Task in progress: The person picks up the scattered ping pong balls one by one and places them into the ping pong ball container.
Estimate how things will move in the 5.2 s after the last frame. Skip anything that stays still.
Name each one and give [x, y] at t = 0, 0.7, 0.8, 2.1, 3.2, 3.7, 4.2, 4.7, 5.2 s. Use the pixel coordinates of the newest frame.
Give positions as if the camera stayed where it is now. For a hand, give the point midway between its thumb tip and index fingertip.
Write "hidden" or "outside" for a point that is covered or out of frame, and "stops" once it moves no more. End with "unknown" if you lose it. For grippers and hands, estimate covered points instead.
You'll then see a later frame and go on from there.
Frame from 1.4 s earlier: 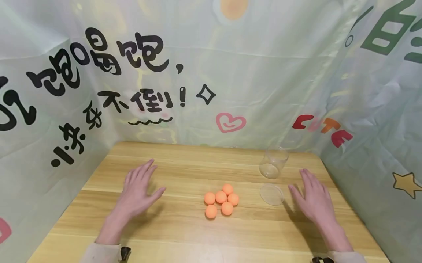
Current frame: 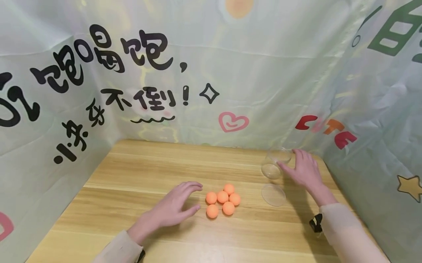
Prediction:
orange ping pong ball: [212, 211] [212, 211] [212, 211] [214, 215] [214, 214] [219, 207] [227, 200] [235, 191] [241, 182]
left hand: [205, 199] [215, 212] [215, 212] [220, 217] [219, 215] [223, 209] [232, 201] [239, 191] [246, 181]

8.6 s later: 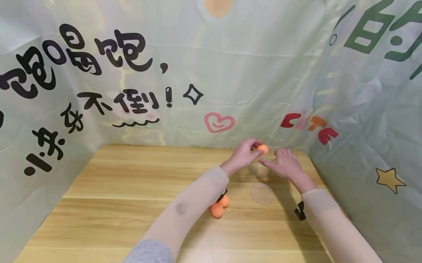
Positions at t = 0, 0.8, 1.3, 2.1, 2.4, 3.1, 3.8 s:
orange ping pong ball: [262, 150] [263, 151] [265, 169] stops
left hand: [268, 149] [269, 150] [269, 150] [283, 154] [279, 157] [256, 166] [227, 174]

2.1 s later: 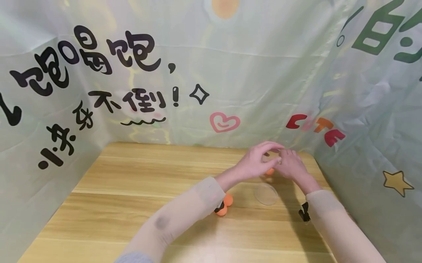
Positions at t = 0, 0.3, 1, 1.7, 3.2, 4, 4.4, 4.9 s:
left hand: [288, 154] [284, 157] [261, 166] [232, 172] [208, 197] stops

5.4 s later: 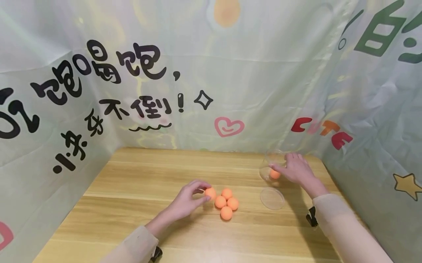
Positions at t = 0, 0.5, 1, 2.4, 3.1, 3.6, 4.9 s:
orange ping pong ball: [210, 194] [214, 186] [219, 178] [241, 163] [252, 158] [258, 156] [266, 153]
left hand: [215, 194] [218, 186] [223, 178] [244, 163] [256, 157] [264, 154] [272, 152]

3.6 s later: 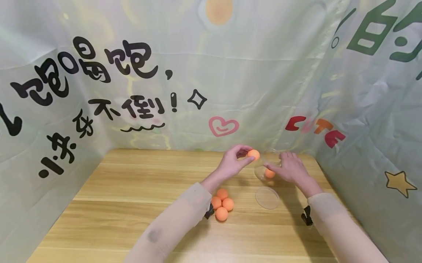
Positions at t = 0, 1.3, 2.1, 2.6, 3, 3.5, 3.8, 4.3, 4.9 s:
orange ping pong ball: [253, 156] [261, 153] [266, 152] [261, 168] stops
left hand: [258, 154] [266, 151] [271, 150] [270, 151] [272, 152] [272, 153] [267, 154] [250, 162] [237, 175]

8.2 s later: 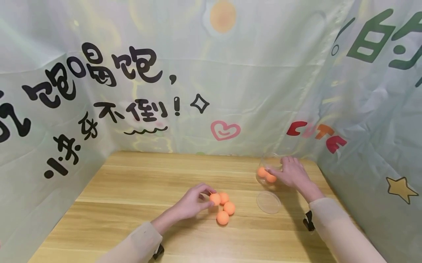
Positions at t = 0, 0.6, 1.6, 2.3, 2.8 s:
orange ping pong ball: [215, 199] [220, 189] [234, 178] [241, 171] [246, 167]
left hand: [219, 200] [225, 190] [238, 179] [244, 171] [249, 166]

